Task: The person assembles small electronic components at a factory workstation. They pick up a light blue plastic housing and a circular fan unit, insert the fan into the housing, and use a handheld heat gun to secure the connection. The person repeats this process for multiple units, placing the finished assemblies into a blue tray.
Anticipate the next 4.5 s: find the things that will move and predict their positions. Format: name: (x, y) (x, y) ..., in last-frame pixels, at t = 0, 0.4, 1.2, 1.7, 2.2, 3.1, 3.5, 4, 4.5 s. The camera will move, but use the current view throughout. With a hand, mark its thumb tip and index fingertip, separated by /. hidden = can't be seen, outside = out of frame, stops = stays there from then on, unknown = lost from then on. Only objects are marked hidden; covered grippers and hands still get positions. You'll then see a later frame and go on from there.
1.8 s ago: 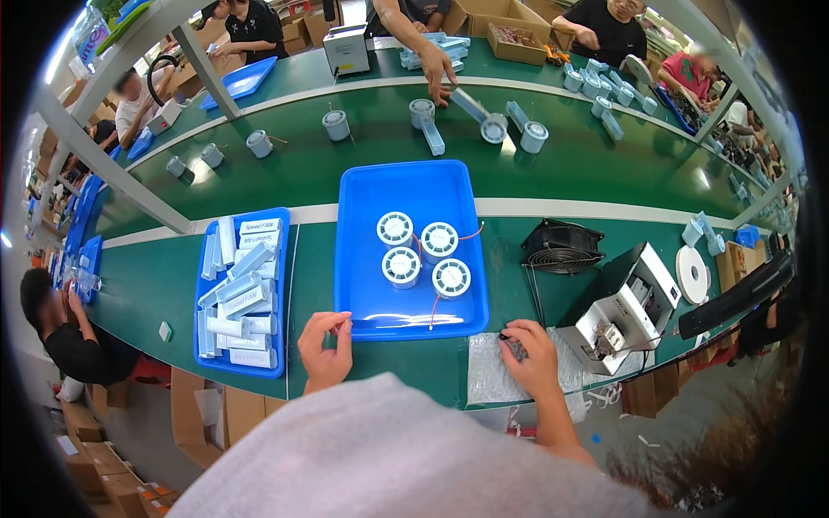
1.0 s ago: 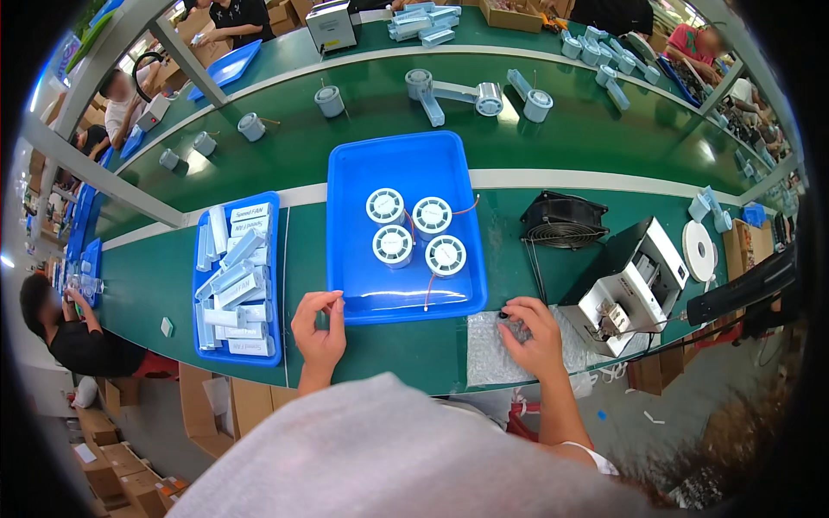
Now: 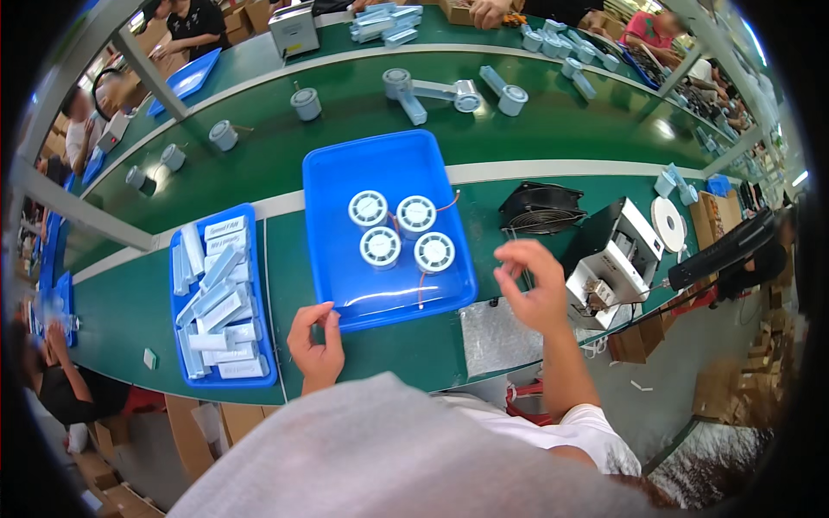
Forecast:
light blue fan with handle: (403, 92) (403, 92) (411, 88) (413, 86) (417, 84) (441, 82) stops
round light blue fan head: (306, 104) (306, 104) (306, 104) (306, 104) (306, 104) (327, 93) (386, 169) (401, 193) (401, 193)
round light blue fan head: (223, 135) (223, 135) (223, 135) (223, 135) (223, 135) (249, 116) (337, 202) (335, 237) (335, 237)
left hand: (331, 314)/(327, 305) (332, 321)/(329, 313) (325, 319)/(322, 310) (322, 316)/(321, 308) (316, 312)/(313, 303) (266, 125)/(248, 103) (347, 222)/(343, 180) (311, 264)/(293, 223) (229, 281)/(216, 268)
right hand: (499, 273)/(499, 254) (453, 129)/(459, 106) (421, 114)/(442, 91) (428, 113)/(433, 100) (424, 105)/(430, 99) (335, 108)/(328, 83) (404, 187)/(380, 162) (411, 200)/(397, 161) (477, 312)/(474, 301)

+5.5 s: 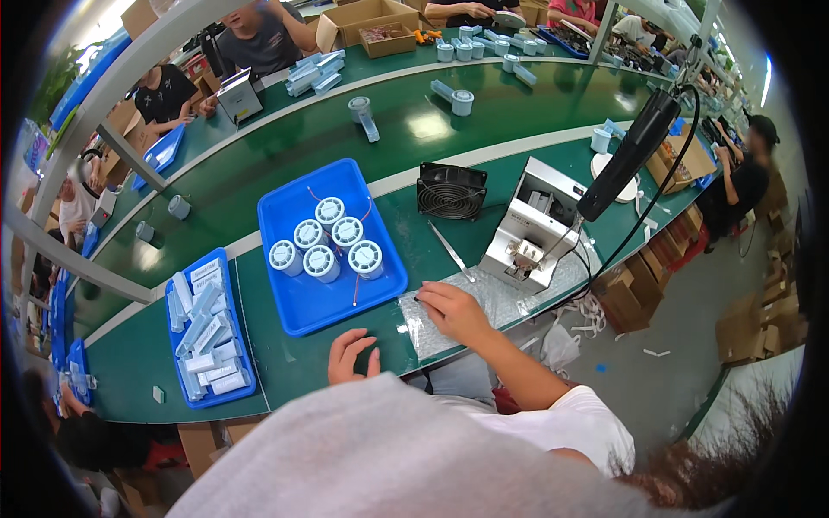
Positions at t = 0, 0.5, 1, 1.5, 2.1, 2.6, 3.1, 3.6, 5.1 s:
small black earbud: hidden (429, 309) (550, 354) (643, 422) hidden hidden hidden hidden hidden
round light blue fan head: (179, 207) (179, 207) (179, 207) (179, 207) (179, 207) (179, 207) (179, 207) (179, 207) (304, 317)
left hand: (371, 351)/(367, 341) (375, 348)/(373, 340) (379, 348)/(378, 341) (384, 348)/(383, 342) (385, 350)/(384, 342) (388, 350)/(387, 342) (391, 353)/(390, 344) (362, 373)/(363, 356) (310, 292)/(321, 293)
right hand: (426, 305)/(421, 295) (421, 314)/(417, 304) (537, 370)/(561, 352) (642, 436)/(658, 426) (656, 475)/(664, 474) (654, 448)/(658, 451) unknown

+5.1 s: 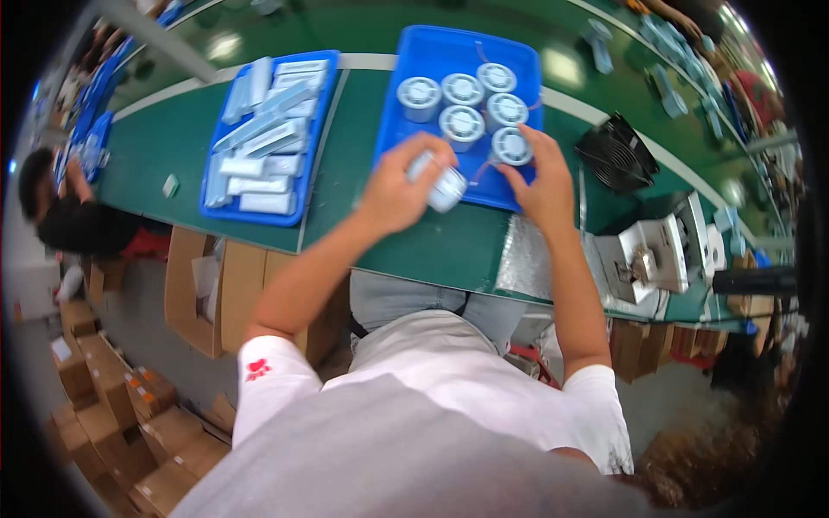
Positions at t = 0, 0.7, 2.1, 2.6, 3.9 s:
round light blue fan head: (440, 184) (331, 270) (507, 245) (508, 246) (568, 266)
light blue handle housing: (268, 139) (276, 138) (547, 261) (547, 251) (579, 266)
left hand: (443, 154)/(451, 162) (355, 245)/(368, 243) (518, 267)/(520, 229) (523, 268)/(523, 233) (543, 277)/(545, 266)
right hand: (506, 166)/(525, 129) (306, 140)/(294, 126) (522, 266)/(540, 236) (523, 261)/(535, 241) (565, 292)/(590, 267)

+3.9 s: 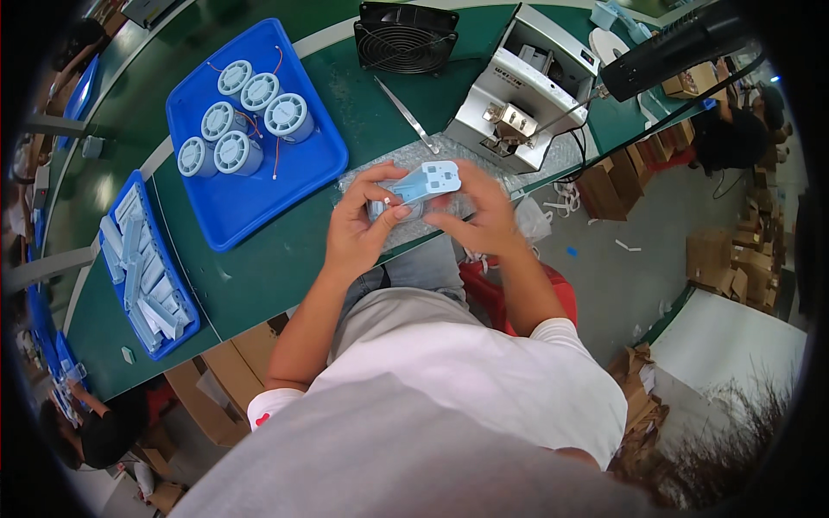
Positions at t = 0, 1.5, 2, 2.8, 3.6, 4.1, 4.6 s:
light blue handle housing: (424, 183) (436, 178) (433, 183) (443, 171) (429, 177) (429, 163) (435, 173)
black electric screwdriver: (674, 54) (585, 107) (578, 138) (640, 83) (590, 110) (630, 99) (674, 89)
left hand: (408, 214)/(399, 205) (402, 174)/(420, 170) (404, 177)/(420, 172) (402, 174)/(414, 172) (400, 176)/(416, 170) (395, 172)/(410, 168) (392, 177)/(408, 172)
right hand: (437, 214)/(442, 172) (742, 168)/(665, 31) (739, 226)/(662, 51) (741, 72)/(673, 6) (743, 135)/(666, 48) unknown

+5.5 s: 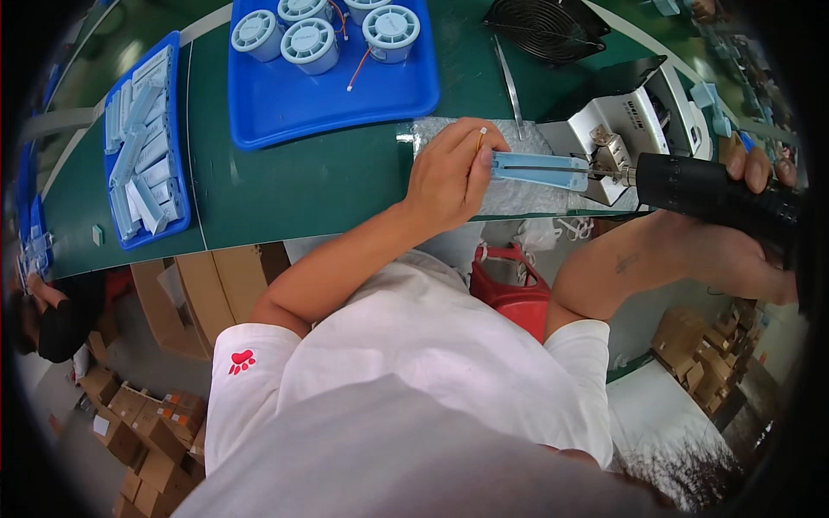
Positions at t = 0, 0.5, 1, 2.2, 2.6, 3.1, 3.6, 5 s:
light blue handle housing: (539, 171) (535, 182) (522, 153) (542, 183) (542, 183) (544, 186) (534, 176) hidden
black electric screwdriver: (715, 193) (724, 231) (773, 319) (696, 211) (688, 207) (682, 207) (768, 282) hidden
left hand: (487, 148)/(498, 151) (483, 152)/(497, 153) (476, 144)/(489, 143) (488, 153)/(502, 153) (488, 154)/(501, 153) (490, 156)/(502, 154) (483, 152)/(483, 151) outside

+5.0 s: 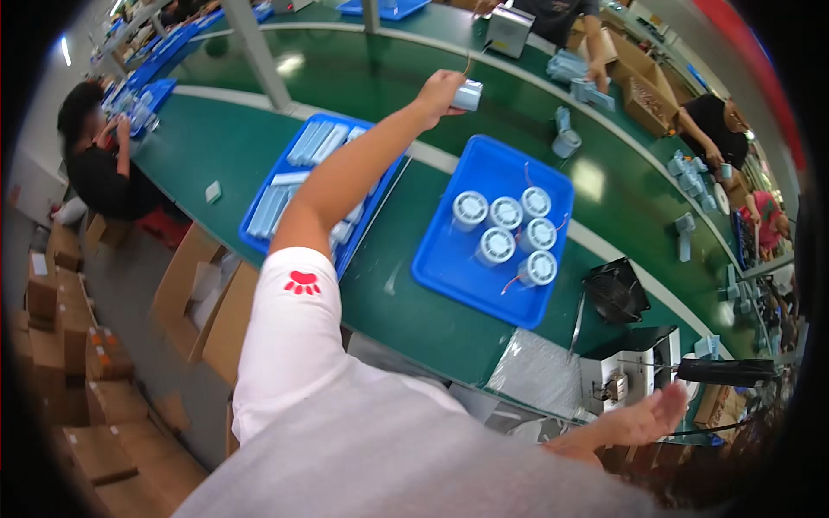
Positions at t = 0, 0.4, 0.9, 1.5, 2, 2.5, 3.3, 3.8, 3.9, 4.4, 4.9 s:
round light blue fan head: (466, 95) (258, 263) (308, 328) (426, 324) (491, 335) (504, 356) (490, 355) (480, 348) (482, 347) (483, 353) (493, 357)
light blue handle housing: (354, 167) (354, 167) (381, 163) (516, 311) (568, 357) (562, 371) (535, 375) (523, 364) (523, 362) (520, 364) (531, 374)
left hand: (466, 75)/(462, 79) (248, 224)/(269, 224) (325, 305)/(335, 310) (439, 315)/(438, 311) (499, 340)/(501, 336) (515, 381)/(521, 349) (506, 384)/(517, 348) (499, 373)/(503, 343) (498, 371)/(503, 342) (497, 365)/(504, 340) (514, 375)/(523, 349)
right hand: (657, 389)/(681, 391) (384, 251)/(377, 242) (394, 186)/(396, 160) (529, 320)/(542, 293) (568, 369)/(588, 345) (556, 382)/(580, 359) (522, 382)/(551, 361) (512, 373)/(536, 350) (511, 372)/(536, 348) (506, 373)/(532, 350) (517, 382)/(541, 361)

